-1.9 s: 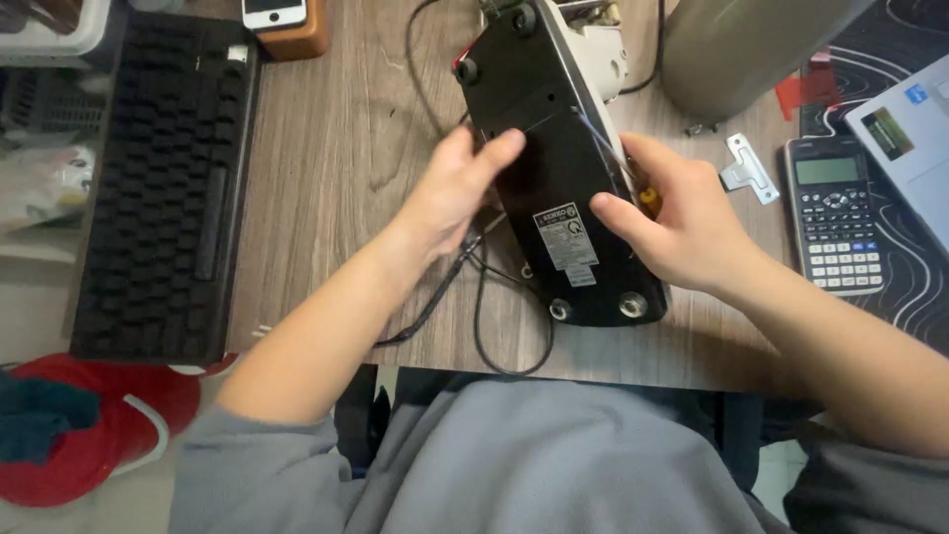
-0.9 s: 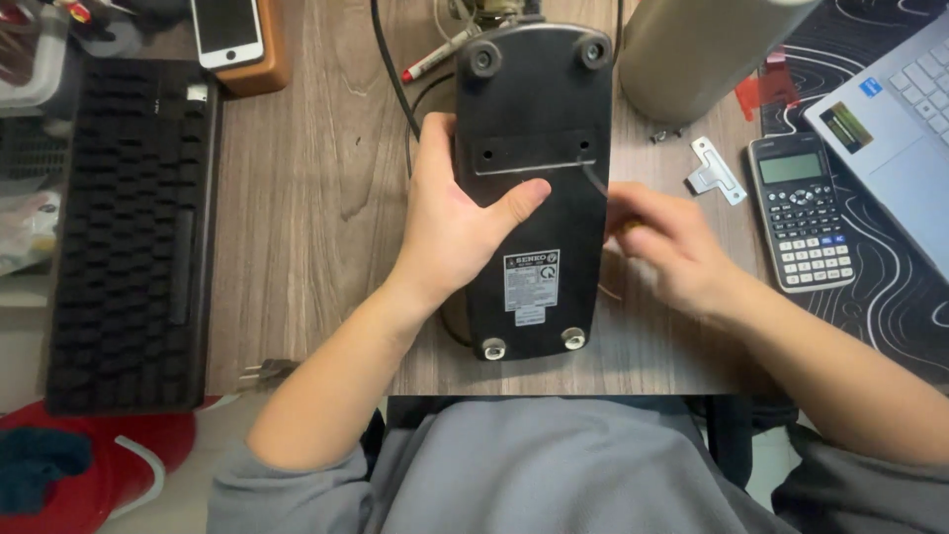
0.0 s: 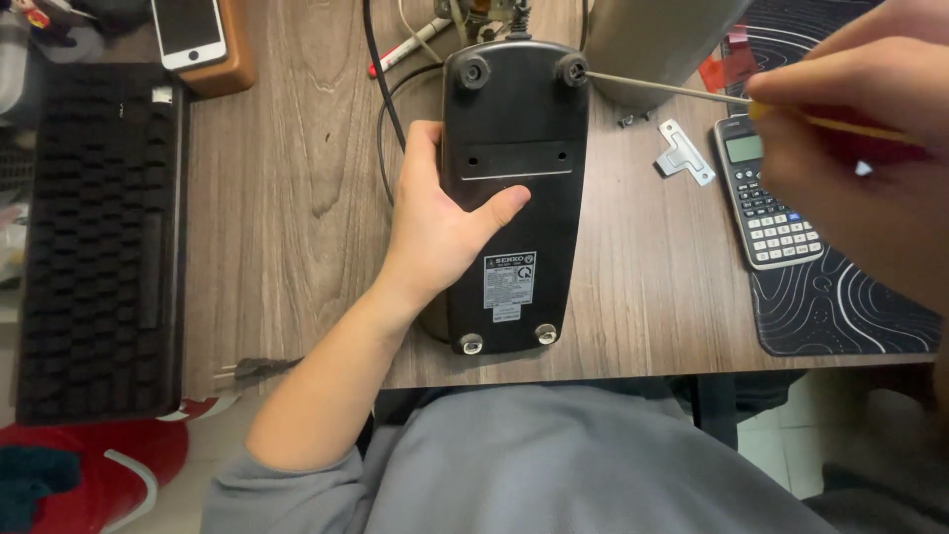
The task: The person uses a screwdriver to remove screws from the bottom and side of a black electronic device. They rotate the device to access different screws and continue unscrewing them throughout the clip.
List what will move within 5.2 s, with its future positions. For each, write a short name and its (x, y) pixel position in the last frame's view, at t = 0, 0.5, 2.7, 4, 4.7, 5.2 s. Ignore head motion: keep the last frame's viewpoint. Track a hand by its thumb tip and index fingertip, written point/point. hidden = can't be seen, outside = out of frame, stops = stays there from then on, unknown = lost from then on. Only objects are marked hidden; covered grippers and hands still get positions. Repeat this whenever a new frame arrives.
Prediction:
yellow and red screwdriver: (764, 108) (740, 88) (746, 84) hidden (733, 98) (708, 94)
right hand: (765, 102)/(760, 84) (747, 73)/(739, 70) outside/(767, 86) unknown

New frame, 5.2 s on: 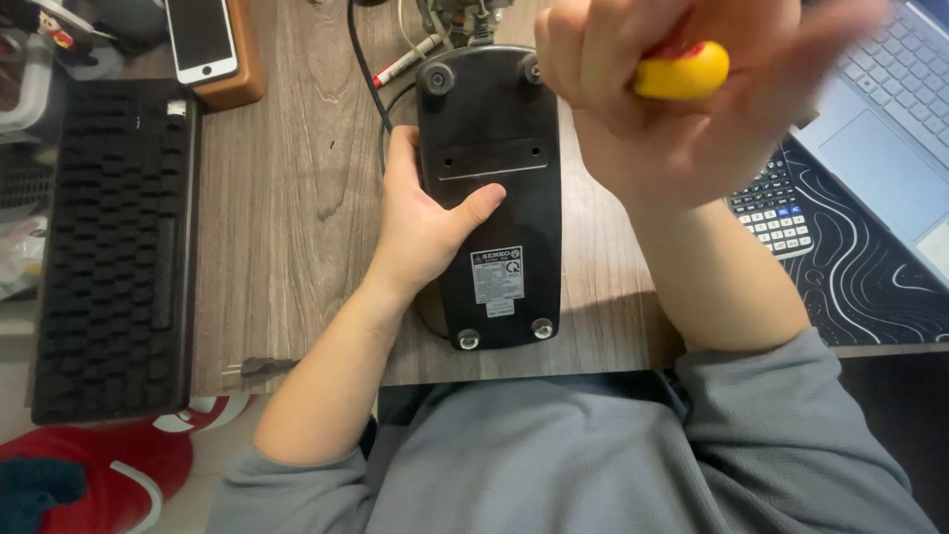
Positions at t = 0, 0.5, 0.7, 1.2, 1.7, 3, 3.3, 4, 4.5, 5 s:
desk fan with black base plate: (492, 188) (492, 188) (493, 189) (494, 190) (493, 191) (471, 196) (486, 192) stops
yellow and red screwdriver: (652, 76) (634, 73) (653, 24) (661, 83) (712, 36) (471, 118) (404, 74) (415, 75) (433, 67) (428, 69)
right hand: (824, 47)/(617, 36) (737, 83)/(651, 35) (780, 11)/(668, 54) (853, 51)/(632, 84) (857, 19)/(693, 82) (460, 81)/(449, 114) (444, 66)/(407, 13) (517, 32)/(480, 10) (540, 24)/outside (511, 21)/(490, 11)

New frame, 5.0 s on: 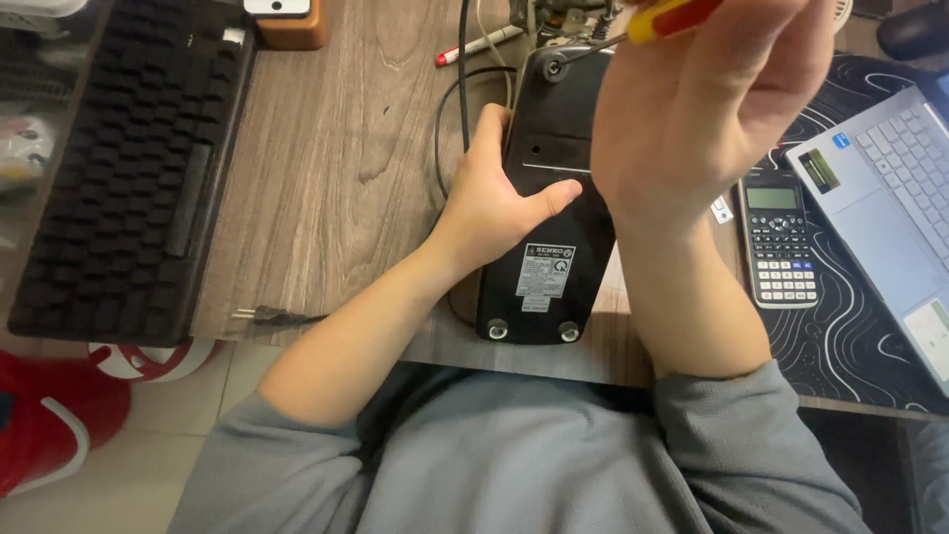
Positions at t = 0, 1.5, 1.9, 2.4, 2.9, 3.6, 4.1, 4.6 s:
desk fan with black base plate: (562, 181) (562, 182) (562, 182) (562, 182) (561, 181) (569, 187) (583, 182) (594, 188)
yellow and red screwdriver: (641, 30) (656, 97) (651, 95) (677, 89) (662, 101) (809, 66) (666, 168) (638, 129)
right hand: outside (769, 80)/(602, 130) (768, 75)/(579, 129) (814, 33)/(634, 119) (845, 74)/(620, 94) outside/(900, 160) (621, 161)/(624, 113) (588, 131)/(585, 91)

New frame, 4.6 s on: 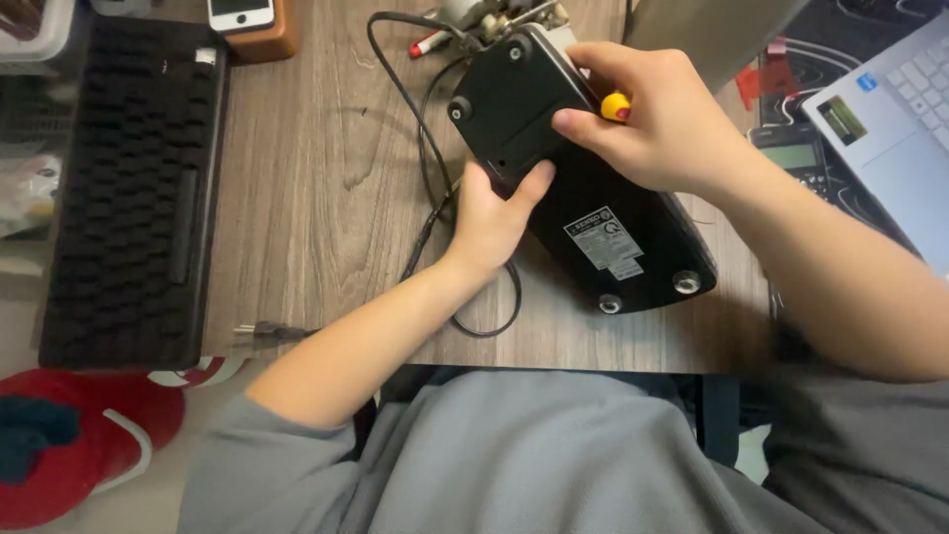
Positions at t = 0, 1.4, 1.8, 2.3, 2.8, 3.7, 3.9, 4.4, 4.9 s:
desk fan with black base plate: (578, 175) (585, 200) (581, 204) (576, 202) (582, 203) (590, 182) (593, 180) (578, 186) (588, 187)
yellow and red screwdriver: (617, 108) (639, 145) (628, 153) (628, 157) (627, 152) (622, 137) (617, 134) (587, 148) (580, 141)
left hand: (545, 168)/(518, 128) (523, 141)/(553, 134) (507, 142)/(541, 138) (475, 141)/(518, 164) (488, 197)/(510, 179) (694, 301)/(669, 228) (699, 293)/(674, 232) (640, 284)/(655, 273) (666, 282)/(672, 267)
right hand: (564, 117)/(557, 73) (588, 146)/(579, 160) (579, 143)/(596, 187) (581, 148)/(572, 150) (584, 142)/(587, 146) (577, 134)/(593, 139) (571, 135)/(593, 140) (549, 145)/(579, 149) (544, 147)/(577, 149)

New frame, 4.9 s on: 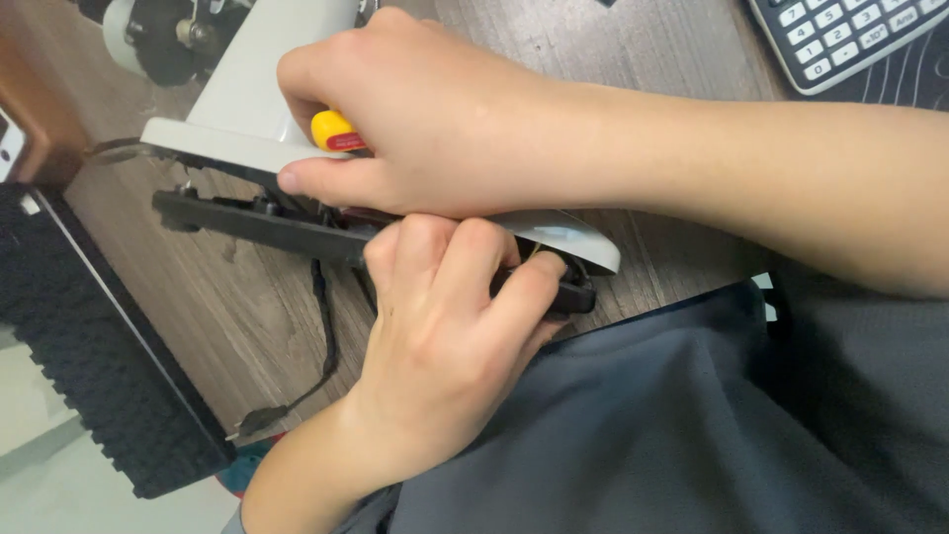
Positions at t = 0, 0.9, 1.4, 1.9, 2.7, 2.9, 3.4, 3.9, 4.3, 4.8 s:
desk fan with black base plate: (363, 220) (379, 224) (391, 189) (389, 199) (392, 212) (387, 213) (375, 213) (350, 221) (342, 218) (364, 211)
yellow and red screwdriver: (338, 133) (293, 142) (673, 20) (681, 64) (640, 112) (659, 106) (662, 115) (676, 95) (683, 88) (785, 26)
left hand: (545, 286)/(541, 267) (623, 266)/(631, 253) (610, 269)/(626, 260) (608, 273)/(614, 269) (611, 273)/(610, 271) (607, 269)/(606, 273) (611, 264)/(592, 279) (598, 280)/(563, 322) (591, 270)/(555, 328) (550, 238)/(576, 313)
right hand: (287, 187)/(342, 147) (280, 172)/(323, 139) (570, 14)/(590, 53) outside/(673, 58) (623, 30)/(624, 90) (645, 43)/(645, 105) (655, 43)/(654, 109) (659, 38)/(663, 90) (669, 35)/(671, 69) outside/(839, 2)

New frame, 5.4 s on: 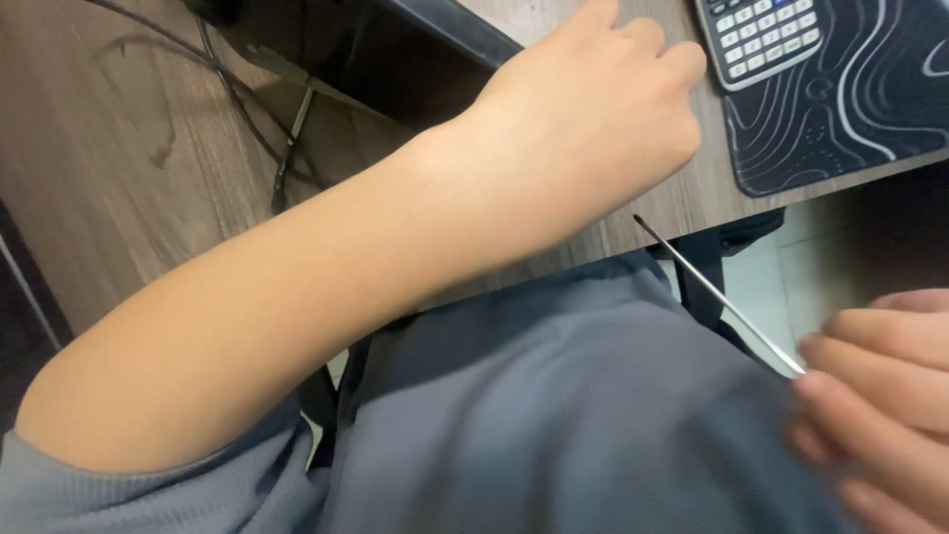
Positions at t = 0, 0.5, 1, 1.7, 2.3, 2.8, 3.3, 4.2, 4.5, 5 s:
yellow and red screwdriver: (793, 368) (700, 357) (612, 368) (578, 336) (575, 312) (584, 299) (589, 291) (585, 289) (589, 296) (583, 290)
left hand: (639, 123)/(639, 148) (621, 119)/(632, 141) (625, 109)/(637, 129) (615, 102)/(626, 134) (615, 109)/(623, 137) (617, 105)/(619, 133) (611, 99)/(621, 134) (608, 105)/(621, 131) stops
right hand: (801, 440)/(815, 383) (686, 429)/(690, 438) (573, 415)/(558, 435) (534, 419)/(511, 458) (524, 425)/(499, 431) (557, 470)/(531, 428) (584, 500)/(530, 427) (561, 521)/(529, 430) (567, 503)/(505, 434) (561, 528)/(520, 433)

